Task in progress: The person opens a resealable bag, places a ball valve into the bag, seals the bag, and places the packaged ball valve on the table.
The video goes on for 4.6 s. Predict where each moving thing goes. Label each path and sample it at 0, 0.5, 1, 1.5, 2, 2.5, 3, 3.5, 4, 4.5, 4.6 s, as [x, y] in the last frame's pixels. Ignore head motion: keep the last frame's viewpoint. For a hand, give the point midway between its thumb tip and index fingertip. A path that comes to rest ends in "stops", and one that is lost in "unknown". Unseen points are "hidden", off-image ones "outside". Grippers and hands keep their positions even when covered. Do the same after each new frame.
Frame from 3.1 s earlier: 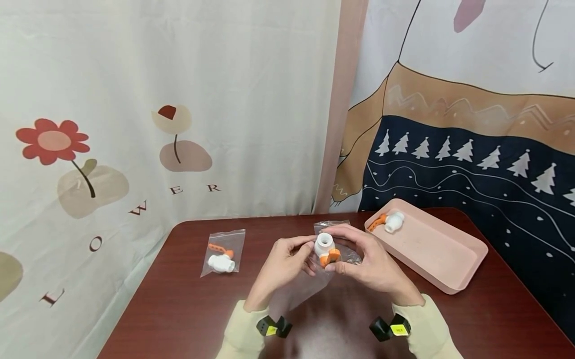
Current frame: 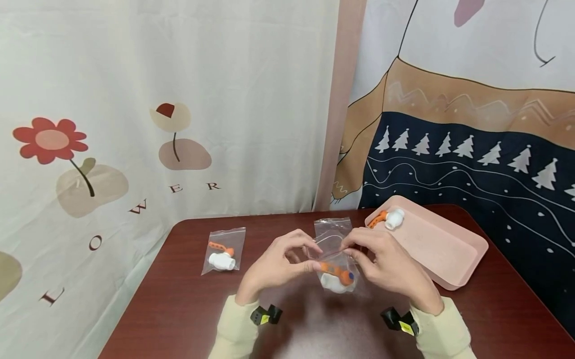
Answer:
white ball valve with orange handle: [336, 278] [321, 269] [320, 268] [322, 268] [325, 267] [322, 266] [314, 266] [325, 278] [326, 281] [325, 278] [329, 277]
clear resealable bag: [336, 267] [327, 263] [325, 263] [326, 261] [326, 261] [325, 261] [320, 260] [325, 271] stops
left hand: [313, 261] [307, 252] [303, 249] [303, 244] [301, 238] [300, 244] [307, 242] [317, 249] stops
right hand: [337, 253] [342, 253] [340, 251] [343, 245] [342, 243] [340, 244] [338, 240] [322, 254] [321, 255] [326, 254] [326, 254]

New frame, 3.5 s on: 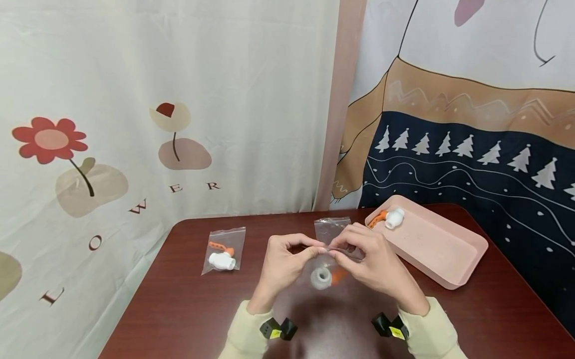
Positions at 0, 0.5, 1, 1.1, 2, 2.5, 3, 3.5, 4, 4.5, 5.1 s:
white ball valve with orange handle: [325, 277] [327, 281] [326, 277] [330, 276] [326, 278] [322, 272] [316, 271] [313, 268] [311, 268] [324, 281] [329, 281]
clear resealable bag: [326, 270] [328, 272] [328, 270] [329, 269] [326, 270] [323, 265] [320, 263] [316, 258] [315, 258] [325, 270] [329, 271]
left hand: [318, 248] [320, 250] [315, 248] [318, 249] [316, 247] [308, 240] [302, 238] [295, 234] [299, 236] [320, 245] [322, 247]
right hand: [323, 254] [322, 255] [326, 254] [327, 254] [325, 254] [330, 251] [333, 251] [338, 249] [336, 250] [320, 254] [321, 254]

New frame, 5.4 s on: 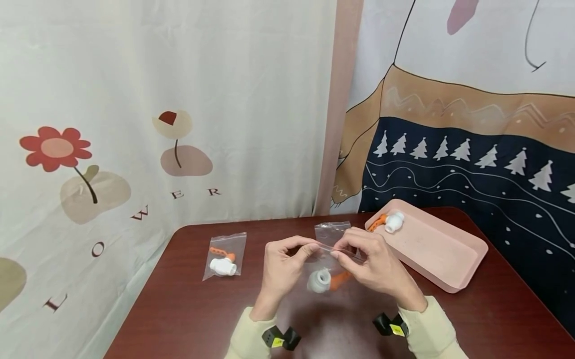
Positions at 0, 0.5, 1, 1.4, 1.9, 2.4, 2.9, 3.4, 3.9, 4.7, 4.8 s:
white ball valve with orange handle: [324, 280] [320, 276] [318, 272] [330, 270] [341, 271] [344, 271] [334, 273] [304, 260] [281, 249] [271, 257] [271, 258]
clear resealable bag: [325, 270] [322, 267] [320, 262] [326, 260] [332, 260] [336, 255] [329, 258] [298, 247] [275, 239] [267, 250] [266, 251]
left hand: [313, 246] [303, 240] [296, 237] [300, 234] [310, 237] [324, 256] [317, 255] [285, 244] [262, 233] [256, 246] [255, 248]
right hand: [325, 257] [331, 255] [339, 252] [343, 246] [347, 238] [351, 232] [347, 234] [361, 234] [396, 251] [406, 263] [406, 264]

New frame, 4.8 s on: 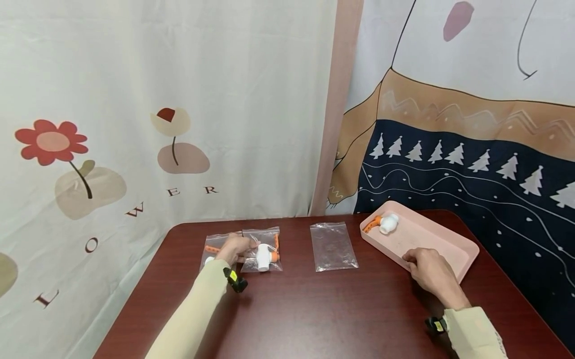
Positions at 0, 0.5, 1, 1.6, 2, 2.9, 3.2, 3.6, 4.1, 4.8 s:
clear resealable bag: [333, 246] [333, 246] [333, 246] [333, 246] [334, 247] [328, 255] [325, 260] [325, 265] stops
left hand: [250, 247] [245, 246] [257, 232] [311, 244] [336, 258] [333, 271] [331, 279] [329, 283] [311, 250] [302, 244]

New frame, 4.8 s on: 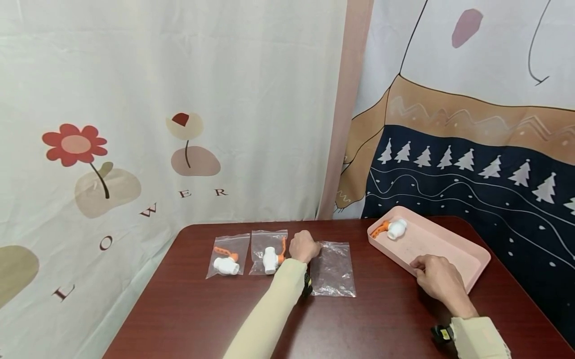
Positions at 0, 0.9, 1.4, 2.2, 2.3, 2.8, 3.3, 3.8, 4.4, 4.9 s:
left hand: [309, 247] [303, 244] [303, 239] [306, 231] [307, 232] [313, 238] [320, 246] [320, 242] [323, 253] [328, 256]
right hand: [409, 270] [408, 270] [408, 270] [400, 265] [396, 260] [361, 251] [338, 258] [338, 259] [333, 257] [326, 264]

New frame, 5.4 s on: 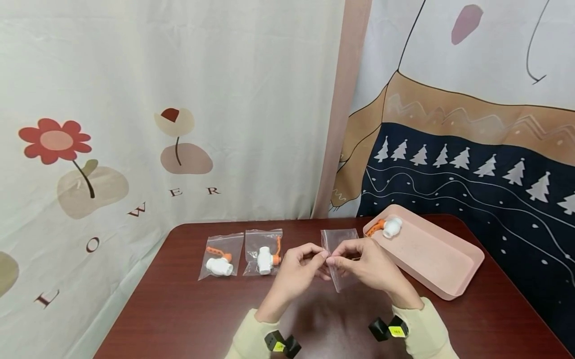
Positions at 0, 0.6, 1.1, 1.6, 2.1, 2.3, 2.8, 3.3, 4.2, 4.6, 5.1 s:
clear resealable bag: [340, 259] [336, 262] [330, 263] [330, 266] [324, 259] [323, 263] [324, 267] [323, 264] [320, 276] stops
left hand: [322, 256] [326, 260] [322, 260] [322, 263] [314, 260] [315, 264] [291, 271] [293, 266] [309, 253] [304, 251] [302, 250]
right hand: [321, 265] [321, 263] [324, 261] [321, 263] [327, 258] [328, 263] [343, 260] [344, 266] [337, 264] [334, 254] [353, 233]

